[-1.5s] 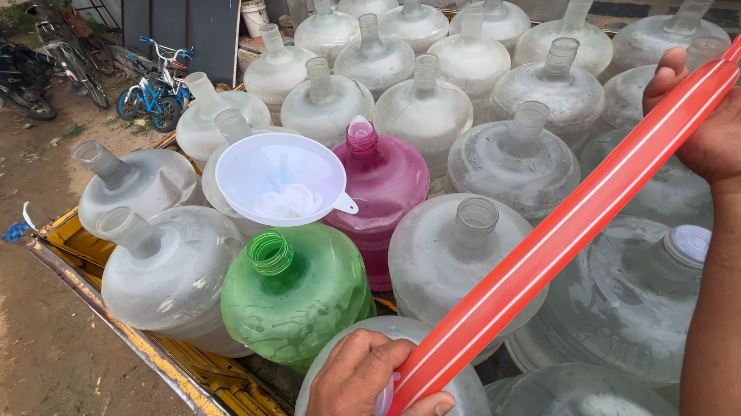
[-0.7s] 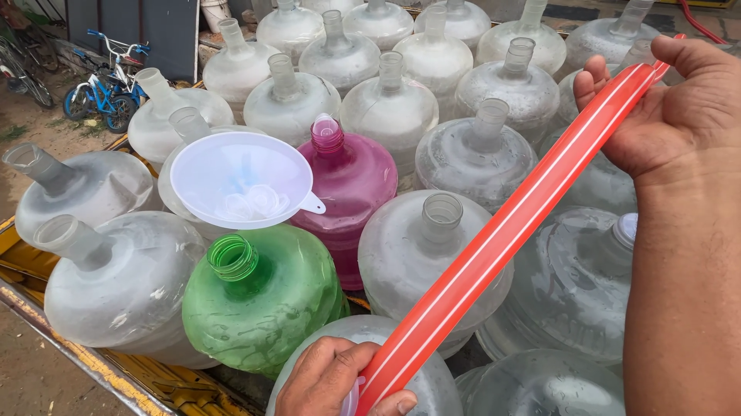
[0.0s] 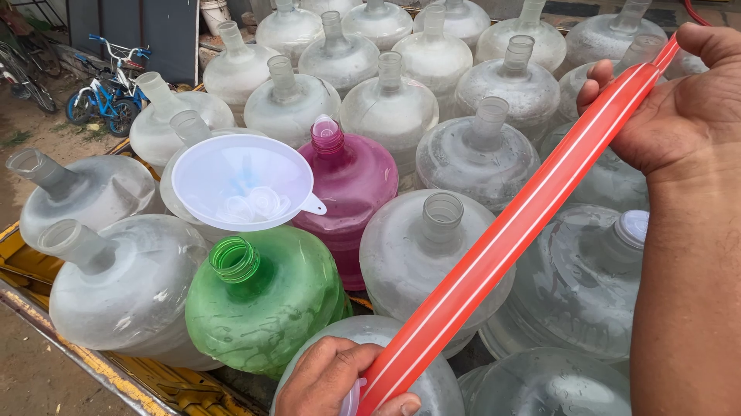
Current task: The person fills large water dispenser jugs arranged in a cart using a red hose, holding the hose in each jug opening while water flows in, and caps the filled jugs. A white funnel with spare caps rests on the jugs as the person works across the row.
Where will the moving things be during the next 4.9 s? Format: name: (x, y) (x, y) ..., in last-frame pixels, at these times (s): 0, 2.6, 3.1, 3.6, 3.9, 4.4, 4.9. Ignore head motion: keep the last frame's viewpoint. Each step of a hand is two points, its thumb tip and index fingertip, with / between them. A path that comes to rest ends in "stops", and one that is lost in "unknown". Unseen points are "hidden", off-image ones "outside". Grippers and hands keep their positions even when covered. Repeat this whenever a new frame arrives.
red hose with white stripes: (519, 220) (495, 256) (488, 248) (624, 93) (594, 93) (595, 92) (540, 148)
pale lavender plastic jug cap: (351, 399) (352, 384) (347, 382) (453, 200) (459, 187) (475, 174) (325, 397)
left hand: (413, 399)/(379, 353) (414, 406)/(391, 348) (411, 403)/(387, 345) (513, 216)/(474, 175) (522, 198)/(489, 158) (536, 191)/(502, 157) (354, 389)/(340, 372)

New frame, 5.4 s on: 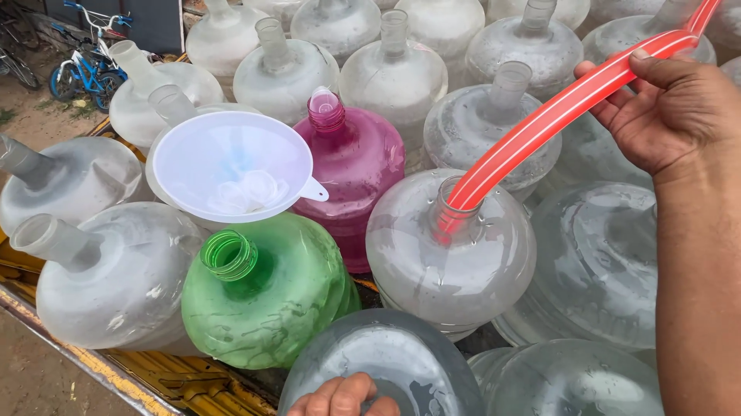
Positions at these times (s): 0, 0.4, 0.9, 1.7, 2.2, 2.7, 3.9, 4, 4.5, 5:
red hose with white stripes: (550, 119) (550, 119) (570, 101) (571, 78) (562, 92) (561, 82) (557, 149) (557, 148) (551, 141) (545, 136)
left hand: (382, 385)/(370, 400) (392, 357)/(385, 358) (469, 286)/(456, 220) (530, 160)/(491, 170) (526, 168)/(489, 175) (520, 168)/(484, 172) (199, 159)/(215, 150) (204, 151)/(214, 144) (198, 141)/(206, 135) (193, 141)/(205, 137)
right hand: (640, 54)/(633, 53) (620, 63)/(618, 63) (622, 59)/(612, 57) (594, 49)/(586, 44) (584, 66)/(572, 64) (582, 65)/(569, 63) (587, 98)/(573, 105) (588, 95)/(574, 105) (582, 90)/(568, 100) (577, 88)/(566, 95)

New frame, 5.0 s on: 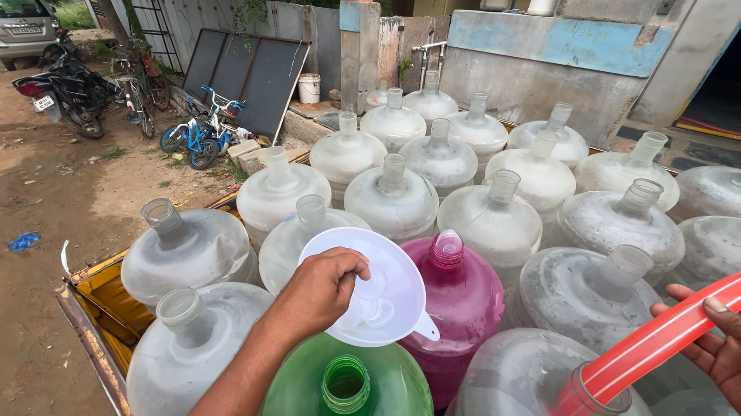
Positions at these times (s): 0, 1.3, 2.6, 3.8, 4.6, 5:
red hose with white stripes: (669, 332) (711, 288) (731, 287) (721, 295) outside (739, 301)
pale lavender plastic jug cap: hidden (612, 339) (629, 362) (649, 345) (630, 345) (633, 333)
left hand: (353, 276)/(363, 274) (667, 341)/(625, 312) (661, 362)/(634, 340) (683, 367)/(646, 334) (660, 339)/(658, 319) (682, 322)/(639, 327)
right hand: (709, 297)/(688, 295) (740, 289)/(721, 283) outside outside/(738, 259) outside outside

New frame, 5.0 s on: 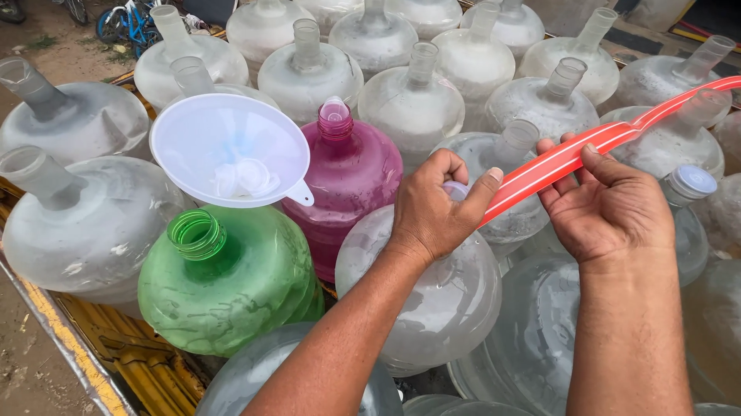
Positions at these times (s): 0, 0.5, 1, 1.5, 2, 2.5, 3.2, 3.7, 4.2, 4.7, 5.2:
red hose with white stripes: (553, 163) (558, 165) (559, 164) (530, 181) (533, 183) (534, 183) (534, 185) (533, 186) (564, 163) (556, 165) (552, 165)
pale lavender plastic jug cap: (456, 191) (466, 176) (467, 172) (438, 176) (436, 167) (444, 168) (450, 168) (457, 169) (479, 200) stops
left hand: (494, 179)/(465, 187) (489, 179)/(472, 164) (489, 162)/(472, 157) (436, 141)/(455, 152) (418, 130)/(438, 141) (439, 140)/(446, 141) (451, 149)/(468, 143) (493, 169)/(490, 169) (517, 229)/(492, 206) (521, 222)/(497, 201) (521, 219)/(494, 201)
right hand: (592, 147)/(580, 140) (601, 144)/(589, 143) (604, 138)/(589, 140) (607, 134)/(589, 140) (611, 135)/(592, 143) (607, 139)/(593, 145) (608, 139)/(591, 147) (610, 141)/(593, 147) (603, 154)/(587, 150) (596, 148)/(585, 146) (597, 147)/(585, 146)

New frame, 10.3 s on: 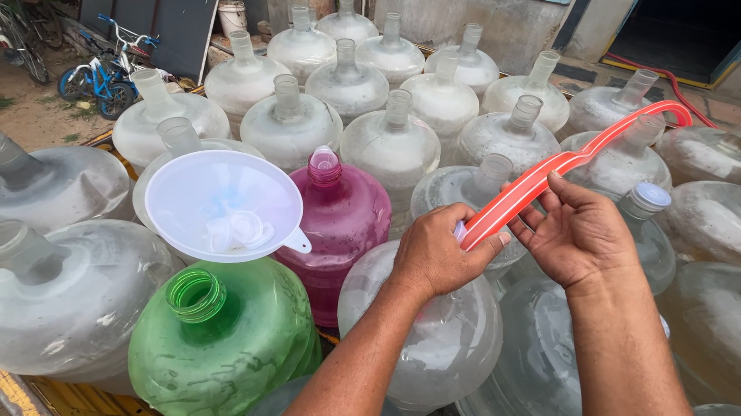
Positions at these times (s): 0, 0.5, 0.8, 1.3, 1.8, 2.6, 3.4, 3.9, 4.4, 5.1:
red hose with white stripes: (523, 191) (535, 167) (542, 162) (543, 168) (535, 183) (527, 188) stops
pale lavender plastic jug cap: (460, 231) (469, 222) (472, 221) (468, 218) (468, 226) stops
left hand: (509, 243)/(479, 233) (519, 223)/(489, 216) (520, 218)/(493, 211) (519, 214)/(496, 200) (515, 224)/(492, 221) stops
right hand: (555, 170)/(540, 171) (540, 176)/(542, 141) (537, 178)/(545, 138) (553, 169)/(562, 137) (548, 176)/(550, 154) (555, 171)/(542, 167) (557, 169)/(545, 163) (560, 168)/(548, 161) (564, 166)/(547, 161) (564, 163)/(539, 164)

